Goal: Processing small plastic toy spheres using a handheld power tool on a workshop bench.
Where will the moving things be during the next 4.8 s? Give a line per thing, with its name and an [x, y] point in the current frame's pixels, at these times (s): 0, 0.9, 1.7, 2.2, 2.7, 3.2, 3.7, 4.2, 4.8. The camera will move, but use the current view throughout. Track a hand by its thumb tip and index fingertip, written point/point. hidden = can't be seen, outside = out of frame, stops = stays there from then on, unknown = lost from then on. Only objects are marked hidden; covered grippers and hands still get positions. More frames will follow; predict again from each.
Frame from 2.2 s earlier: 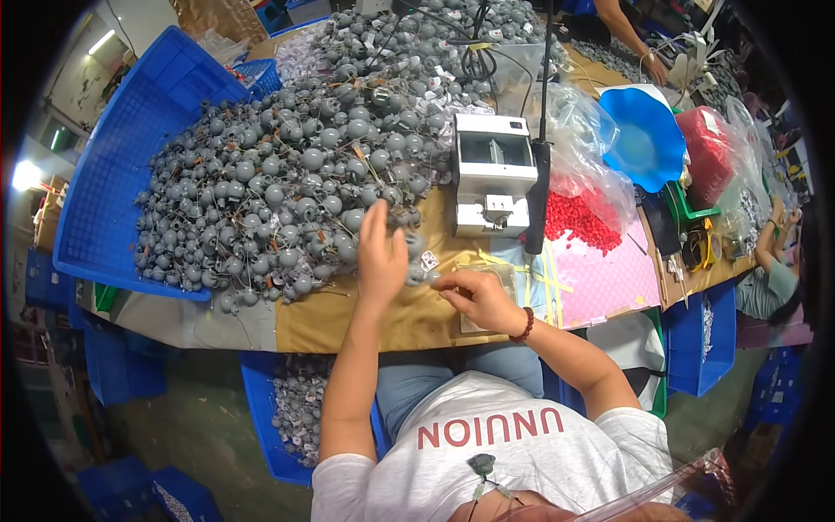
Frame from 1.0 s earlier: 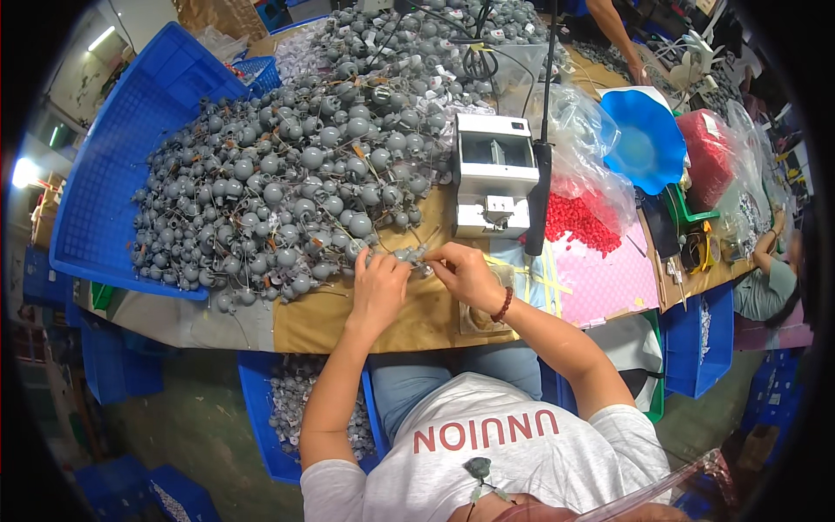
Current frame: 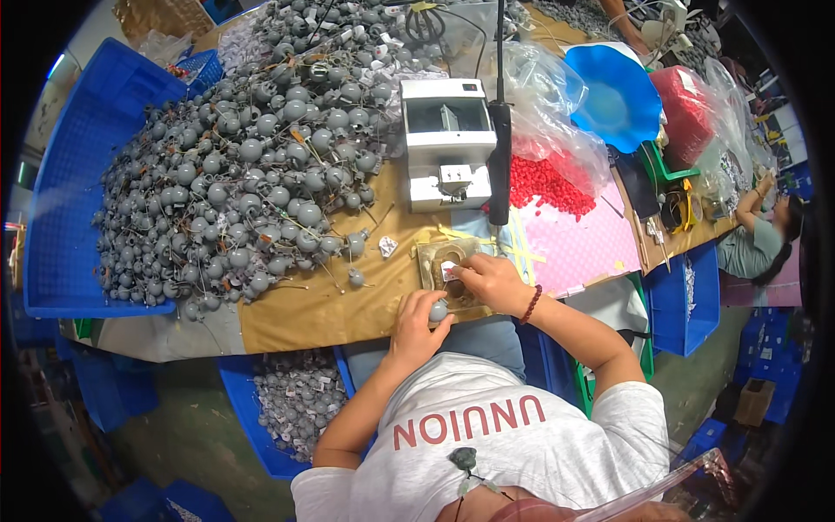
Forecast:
black electric screwdriver: [500, 163] [500, 163] [500, 163] [500, 163] [551, 146] [475, 112] [495, 112] [488, 187] [495, 225]
gray toy sphere with cord: [437, 312] [437, 280] [451, 264] [453, 266] stops
left hand: [447, 317]/[441, 294] [445, 297]/[450, 272] [440, 295]/[447, 278] [449, 280]/[448, 258] stops
right hand: [465, 286]/[459, 276] [499, 272]/[490, 255] [458, 274]/[461, 263] [462, 254]/[468, 231] [505, 172]/[530, 150] [435, 134]/[451, 116] [446, 136]/[461, 108] [447, 217]/[455, 179] [451, 252]/[462, 212]

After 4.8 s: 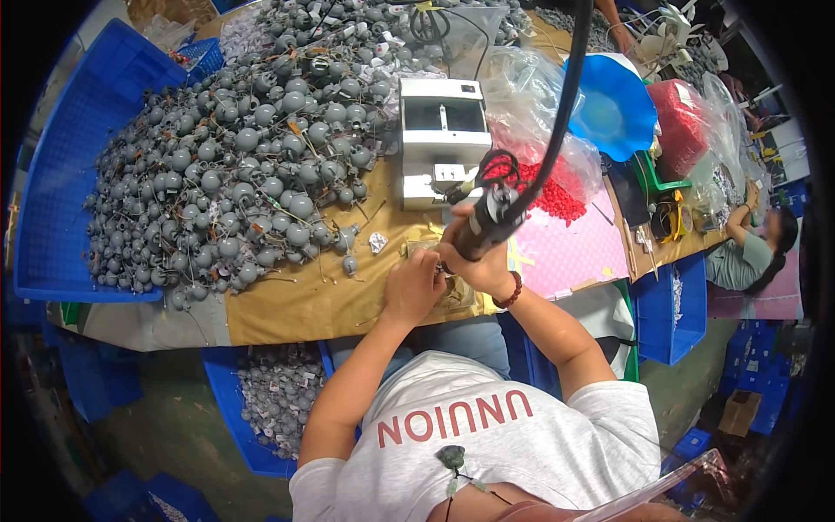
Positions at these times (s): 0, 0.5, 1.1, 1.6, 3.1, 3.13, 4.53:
black electric screwdriver: [485, 224] [491, 240] [487, 198] [565, 126] [494, 171] stops
left hand: [438, 276]/[435, 257] [441, 278]/[434, 260] [442, 281]/[436, 260] [440, 279]/[436, 258] [428, 287]/[425, 267] [422, 293]/[419, 272] [418, 281]/[426, 270]
right hand: [440, 250]/[454, 210] [442, 260]/[448, 252] [445, 204]/[457, 191] [489, 112]/[503, 106] [450, 231]/[448, 233] [459, 232]/[456, 234] [470, 267]/[472, 261]

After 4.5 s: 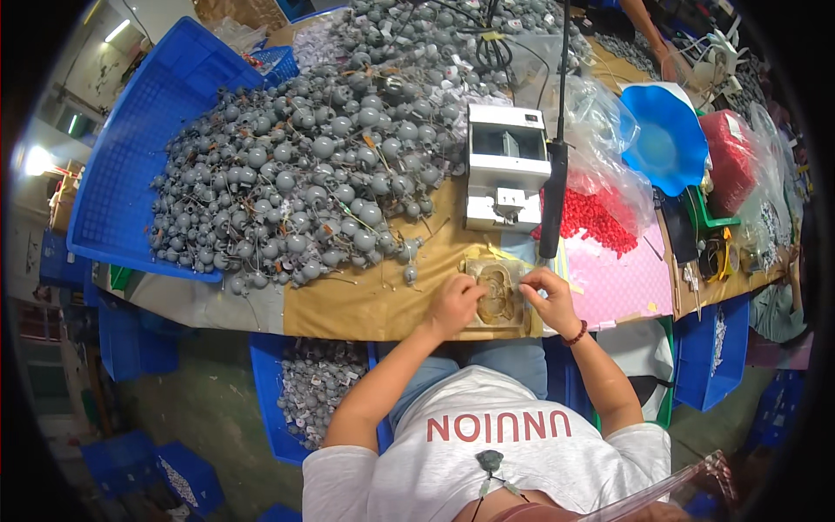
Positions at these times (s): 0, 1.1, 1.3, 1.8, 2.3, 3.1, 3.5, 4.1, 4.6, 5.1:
gray toy sphere with cord: hidden hidden hidden hidden hidden [425, 291] [461, 334] [476, 327] [479, 297] [480, 293]
small white plastic insert: hidden [514, 286] [494, 295] [492, 292] stops
left hand: [472, 298]/[481, 289] [488, 303]/[501, 293] [490, 308]/[494, 290] [487, 301]/[496, 283] [322, 234]/[329, 220] [410, 276]/[408, 273] [479, 308]/[481, 305] [478, 326]/[482, 313] [480, 315]/[493, 291] [478, 312]/[492, 293]
right hand: [522, 290]/[525, 285] [526, 290]/[526, 285] [522, 292]/[524, 287] [503, 295]/[506, 290] [500, 300]/[496, 290] [484, 300]/[479, 284] [495, 296]/[490, 287] [501, 310]/[493, 295] [538, 297]/[531, 276] [528, 287]/[532, 273]

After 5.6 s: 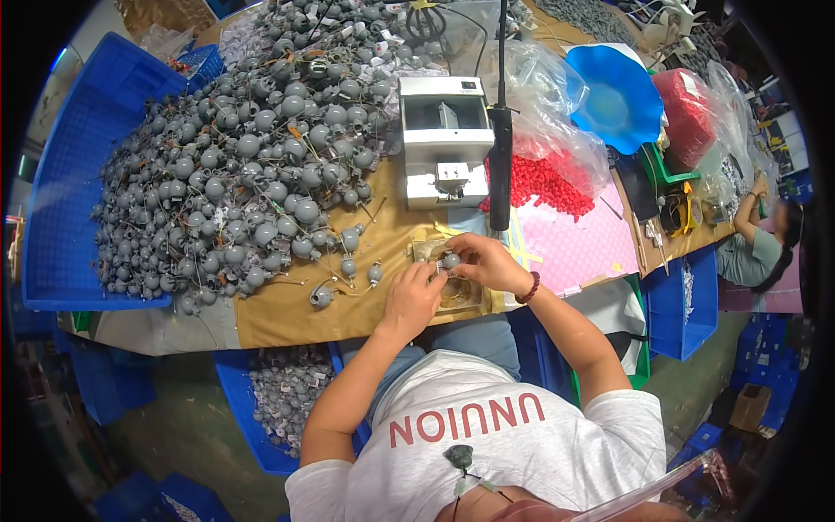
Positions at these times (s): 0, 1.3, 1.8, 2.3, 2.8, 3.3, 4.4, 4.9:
black electric screwdriver: [500, 167] [497, 116] [486, 160] [493, 215] [509, 257] [499, 243] [500, 170] [500, 170]
left hand: [435, 292]/[444, 276] [446, 277]/[444, 257] stops
right hand: [454, 272]/[447, 247] [453, 124]/[466, 112] [443, 181]/[456, 158] [449, 239]/[462, 198] [450, 275]/[448, 266] [447, 264]/[455, 250] [442, 237]/[445, 238] [447, 220]/[445, 222]

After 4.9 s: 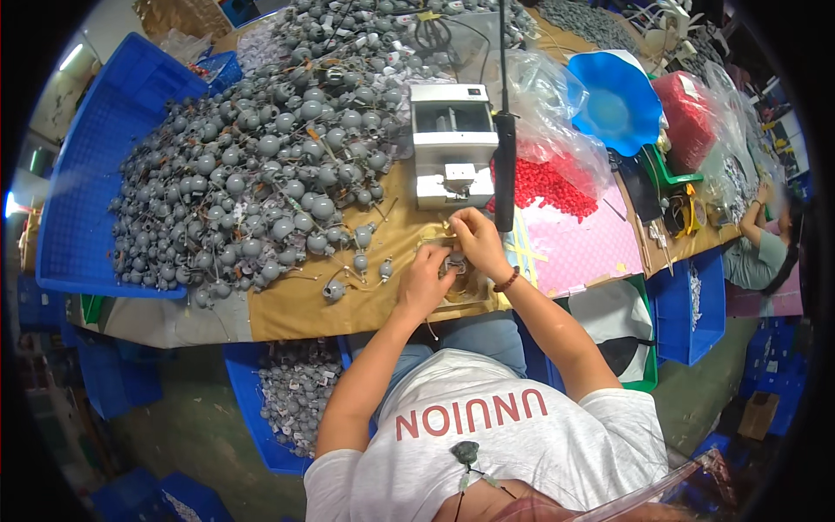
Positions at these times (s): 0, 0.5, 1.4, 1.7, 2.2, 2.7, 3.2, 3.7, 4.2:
gray toy sphere with cord: [334, 290] [334, 290] [334, 290] [334, 290] [334, 290] [334, 290] [334, 290] [347, 306] [415, 293]
small white plastic insert: hidden hidden hidden hidden hidden [317, 298] [455, 267] [451, 265] hidden
left hand: [455, 271]/[450, 253] [438, 281]/[434, 261] [339, 363]/[339, 352] [320, 267]/[313, 262] [315, 265]/[310, 261] [317, 304]/[310, 297] [454, 282]/[455, 267] [365, 302]/[340, 284] [431, 301]/[409, 269]
right hand: [455, 220]/[453, 221] [444, 248]/[442, 247] [455, 262]/[449, 264] [479, 259]/[472, 261] [535, 210]/[534, 206] [541, 208]/[542, 204] [486, 257]/[488, 250] [460, 279]/[456, 270] [441, 287]/[433, 263]

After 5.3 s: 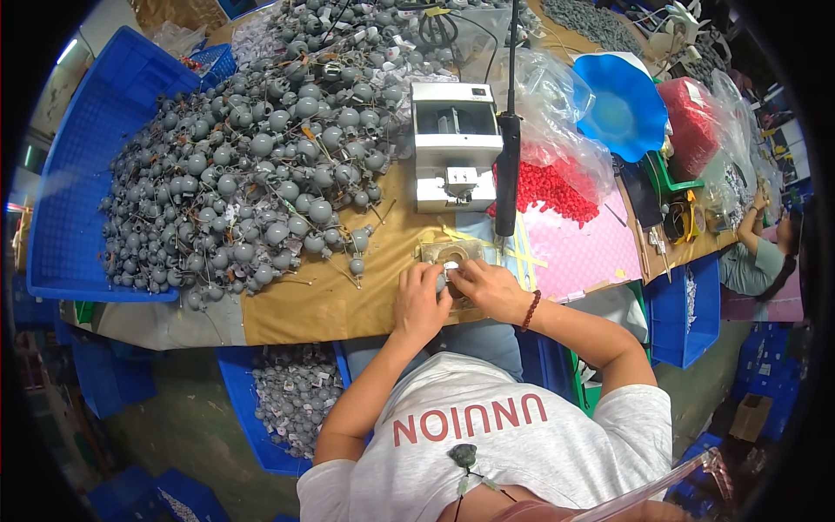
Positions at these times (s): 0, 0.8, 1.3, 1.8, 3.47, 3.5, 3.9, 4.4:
black electric screwdriver: [506, 174] [506, 174] [506, 174] [506, 174] [494, 158] [498, 153] [477, 114] [518, 161]
gray toy sphere with cord: [440, 282] [439, 278] [437, 277] [439, 274] [450, 265] stops
right hand: [467, 292]/[455, 278] [499, 274]/[495, 258] [485, 263]/[479, 247] [452, 273]/[462, 251] [449, 181]/[466, 159] [454, 175]/[468, 154] [442, 128]/[457, 111] [472, 182]/[491, 137]

